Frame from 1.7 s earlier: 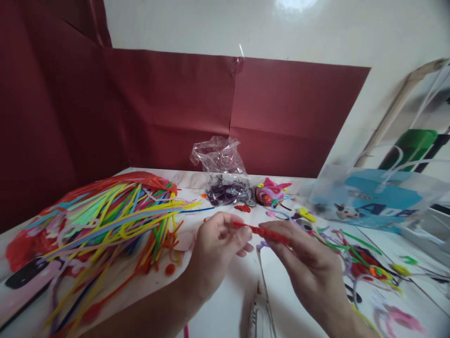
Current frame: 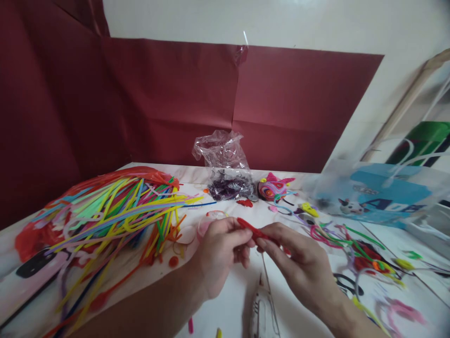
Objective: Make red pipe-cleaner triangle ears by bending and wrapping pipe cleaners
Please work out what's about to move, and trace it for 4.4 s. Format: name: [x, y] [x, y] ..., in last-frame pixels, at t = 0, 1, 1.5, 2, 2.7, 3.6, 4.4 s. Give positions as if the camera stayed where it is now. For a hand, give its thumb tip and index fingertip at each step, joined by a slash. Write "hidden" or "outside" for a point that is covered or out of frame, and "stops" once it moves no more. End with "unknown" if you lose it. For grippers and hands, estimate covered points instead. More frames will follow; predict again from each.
bent red pipe cleaner: [255, 232] [271, 260] [262, 251] [265, 231] [267, 229] [272, 245] [269, 244]
left hand: [253, 231]/[250, 233] [259, 235]/[252, 243] [250, 234]/[246, 237] [256, 232]/[248, 232] [230, 230]/[230, 224] [264, 260]/[257, 253] [263, 252]/[260, 250]
right hand: [260, 239]/[253, 241] [266, 251]/[274, 267] [265, 254]/[277, 261] [261, 240]/[266, 251] [271, 227]/[289, 249] [270, 229]/[269, 235] [268, 234]/[268, 243]

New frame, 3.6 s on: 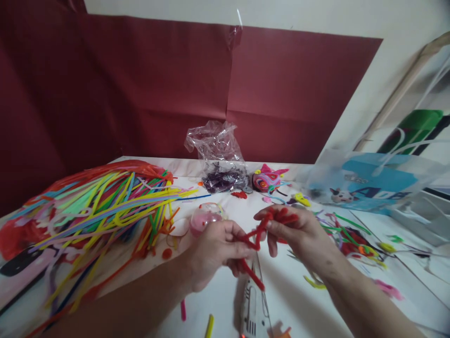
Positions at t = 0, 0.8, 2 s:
bent red pipe cleaner: [262, 235] [258, 235] [259, 224]
left hand: [254, 250]/[247, 244] [252, 242]/[250, 241] [241, 262]/[234, 273]

